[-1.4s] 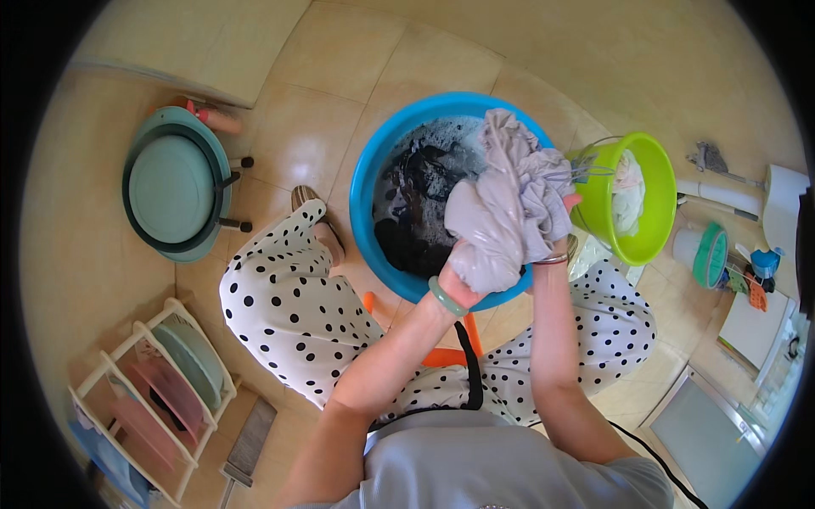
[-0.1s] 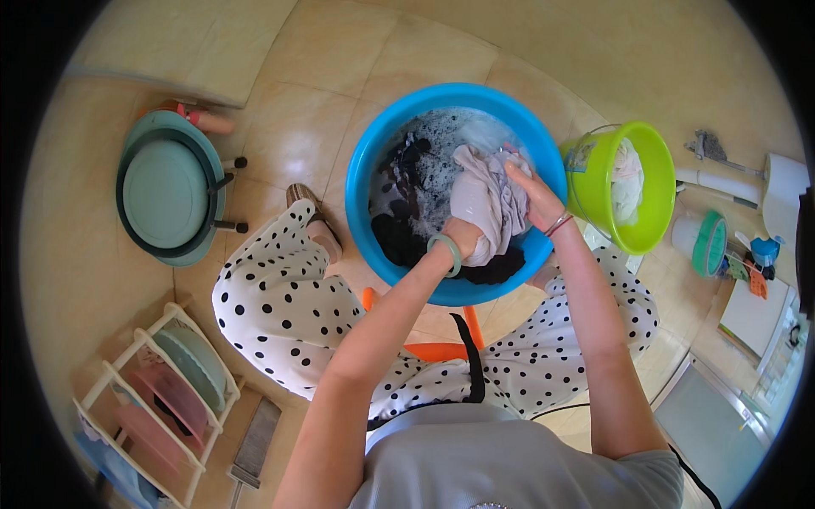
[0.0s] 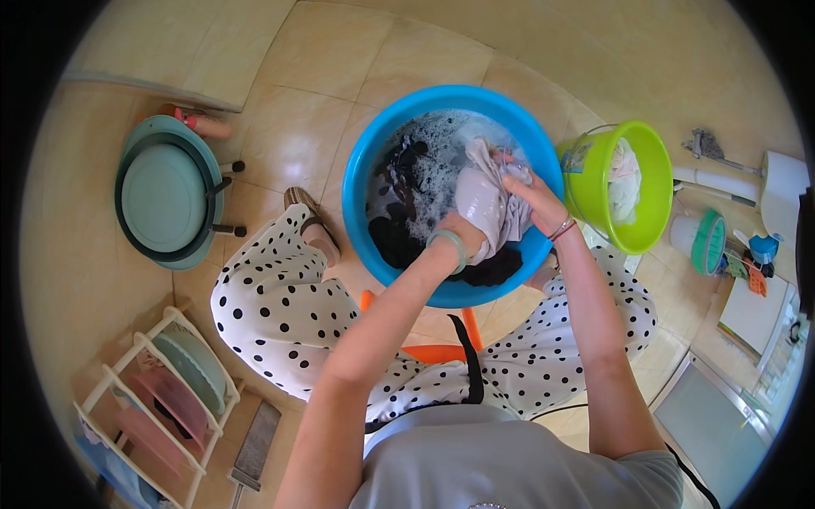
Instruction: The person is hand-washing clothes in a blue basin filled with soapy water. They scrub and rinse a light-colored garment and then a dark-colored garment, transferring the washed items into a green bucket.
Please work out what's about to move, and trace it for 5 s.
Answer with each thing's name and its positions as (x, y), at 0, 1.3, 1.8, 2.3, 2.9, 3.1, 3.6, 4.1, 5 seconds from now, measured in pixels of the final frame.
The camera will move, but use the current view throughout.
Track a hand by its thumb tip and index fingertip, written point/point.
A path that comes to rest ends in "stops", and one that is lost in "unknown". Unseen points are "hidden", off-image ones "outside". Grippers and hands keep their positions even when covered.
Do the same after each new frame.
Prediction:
light lavender garment: (490, 197) (504, 212) (464, 214) (481, 194) (645, 184) (623, 189) stops
small black garment: (405, 163) (405, 163) (405, 163) (405, 163) (405, 163) (405, 163) (417, 148) (467, 149) (453, 163)
left hand: (491, 227)/(483, 207) (534, 293)/(553, 290) (508, 284)/(516, 280) (491, 174)/(465, 138) (637, 133)/(627, 140) (552, 142)/(547, 144) (424, 178)/(409, 165) (432, 150)/(426, 152) (440, 154)/(452, 160)
right hand: (504, 177)/(497, 159) (494, 197)/(474, 185) (455, 205)/(455, 191) (493, 160)/(477, 162) (671, 199)/(654, 188) (611, 232)/(621, 224) (476, 170)/(468, 151) (484, 164)/(483, 153) (428, 208)/(440, 204)

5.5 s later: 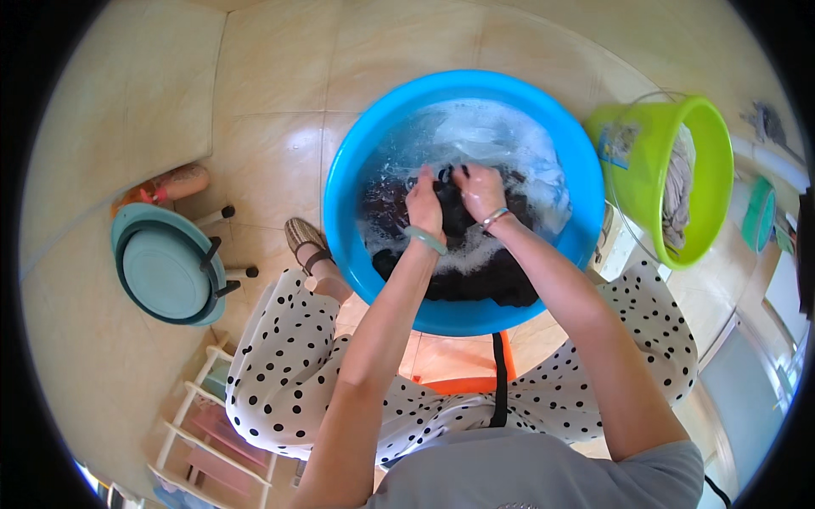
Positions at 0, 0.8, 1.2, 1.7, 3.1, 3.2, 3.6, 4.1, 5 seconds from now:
small black garment: (450, 201) (429, 203) (432, 214) (442, 199) (421, 203) (423, 205) (437, 200) (435, 197) (451, 186)
left hand: (423, 168)/(438, 176) (441, 172)/(441, 163) (409, 180)/(431, 177) (423, 176)/(421, 160) (422, 166)/(424, 156) (426, 167)/(429, 159) (418, 177)/(432, 166) (422, 181)/(407, 167) (409, 166)/(416, 167)
right hand: (453, 168)/(461, 173) (411, 251)/(406, 223) (409, 189)/(417, 189) (459, 180)/(463, 171) (422, 217)/(423, 209) (414, 234)/(418, 226) (409, 190)/(415, 197) (465, 191)/(463, 177) (485, 161)/(493, 163)

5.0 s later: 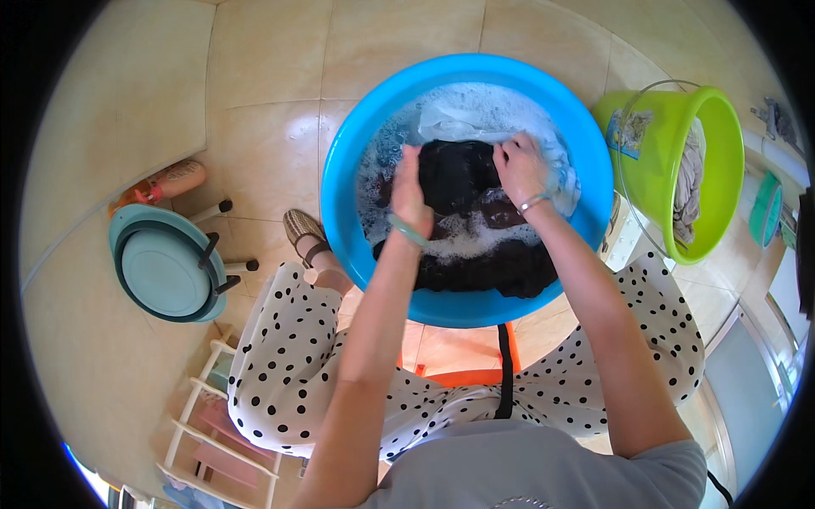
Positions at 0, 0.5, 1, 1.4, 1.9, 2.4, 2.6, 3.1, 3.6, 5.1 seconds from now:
small black garment: (457, 173) (437, 197) (459, 202) (457, 200) (442, 183) (457, 181) (437, 181) (436, 194) (434, 168) (436, 175)
left hand: (413, 152)/(420, 153) (417, 157)/(416, 163) (434, 176)/(444, 174) (426, 168)/(443, 171) (432, 170)/(428, 160) (422, 160)/(438, 155) (412, 159)/(414, 154) (428, 169)/(451, 175) (412, 158)/(413, 152) (439, 165)/(409, 151)
right hand: (493, 147)/(500, 150) (448, 176)/(452, 160) (454, 159)/(463, 174) (452, 157)/(460, 165) (424, 202)/(431, 197) (458, 145)/(467, 149) (457, 176)/(456, 162) (401, 230)/(425, 236) (450, 162)/(460, 155) (457, 181)/(456, 181)

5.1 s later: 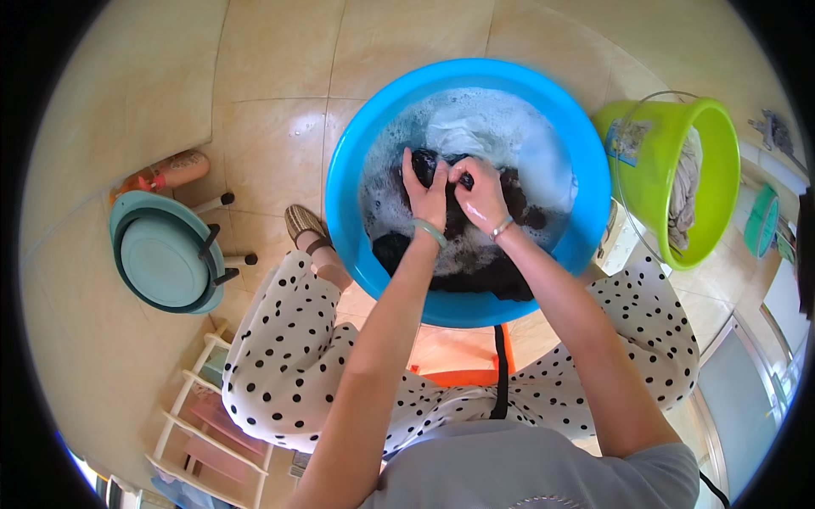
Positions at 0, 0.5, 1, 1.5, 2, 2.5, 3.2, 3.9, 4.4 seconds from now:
small black garment: (439, 176) (494, 211) (533, 209) (541, 252) (523, 222) (508, 200) (707, 178) (710, 156) (710, 156)
left hand: (443, 165)/(414, 151) (455, 191)/(498, 179) (541, 222)/(551, 209) (569, 267)/(570, 254) (546, 256)/(520, 249) (534, 241)/(528, 210) (560, 209)/(565, 199) (455, 182)/(440, 163) (461, 225)/(459, 217)
right hand: (460, 182)/(459, 181) (500, 198)/(501, 172) (587, 192)/(538, 168) (531, 217)/(535, 202) (500, 206)/(494, 213) (490, 188)/(498, 174) (711, 218)/(695, 178) (490, 158)/(495, 155) (512, 205)/(510, 196)

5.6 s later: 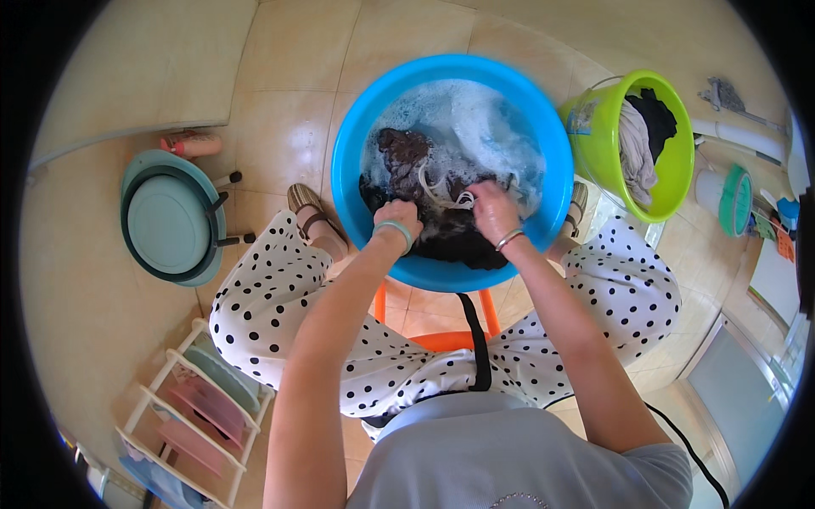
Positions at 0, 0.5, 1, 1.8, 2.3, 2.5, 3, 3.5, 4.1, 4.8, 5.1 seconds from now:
large black garment: (450, 237) (441, 236) (426, 269) (484, 247) (443, 225) (442, 207) (450, 197) (448, 194) (581, 264) (455, 205) (444, 210)
left hand: (412, 225)/(407, 210) (445, 177)/(451, 177) (383, 147)/(404, 135) (403, 247)/(430, 196) (382, 240)/(383, 230) (359, 218)/(357, 206) (425, 214)/(438, 164) (412, 183)/(438, 154) (419, 205)/(434, 199) (447, 195)/(458, 191) (428, 162)/(460, 160)
right hand: (478, 206)/(473, 187) (464, 224)/(466, 225) (540, 261)/(525, 267) (666, 196)/(657, 182) (514, 222)/(506, 215) (499, 208)/(508, 195) (483, 226)/(479, 213) (475, 217)/(472, 217) (730, 415)/(764, 351) (480, 262)/(465, 224) (469, 277)/(461, 261)

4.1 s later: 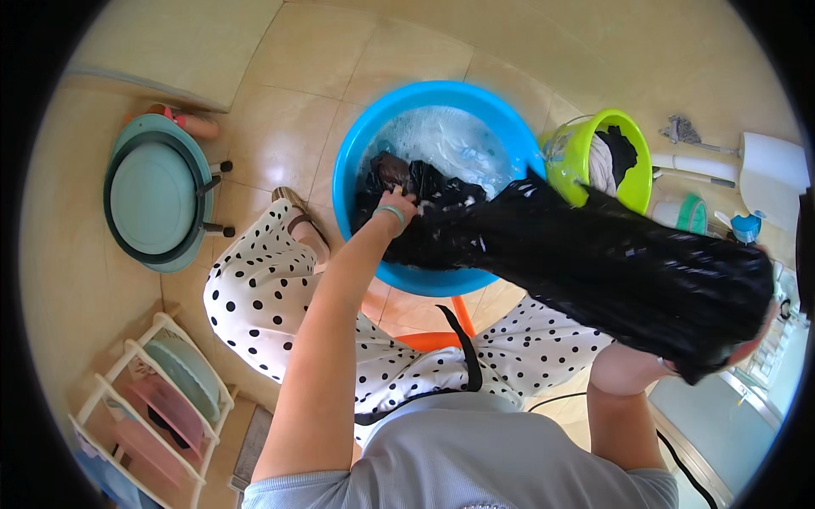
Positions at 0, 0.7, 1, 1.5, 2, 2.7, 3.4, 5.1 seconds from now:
large black garment: (567, 255) (457, 203) (446, 200) (445, 194) (452, 202) (474, 199) (459, 187) (468, 192)
left hand: (404, 217)/(418, 213) (437, 206)/(447, 203) (435, 167)/(461, 169) (436, 157)/(467, 161) (381, 177)/(382, 173) (493, 194)/(487, 168) (489, 214)/(494, 173) (480, 95)/(503, 102)
right hand: (718, 330)/(730, 275) (493, 240)/(482, 207) (472, 264)/(463, 252) (502, 168)/(493, 176) (569, 160)/(555, 147) (483, 262)/(479, 249) (528, 167)/(511, 162) (504, 190)/(497, 159)

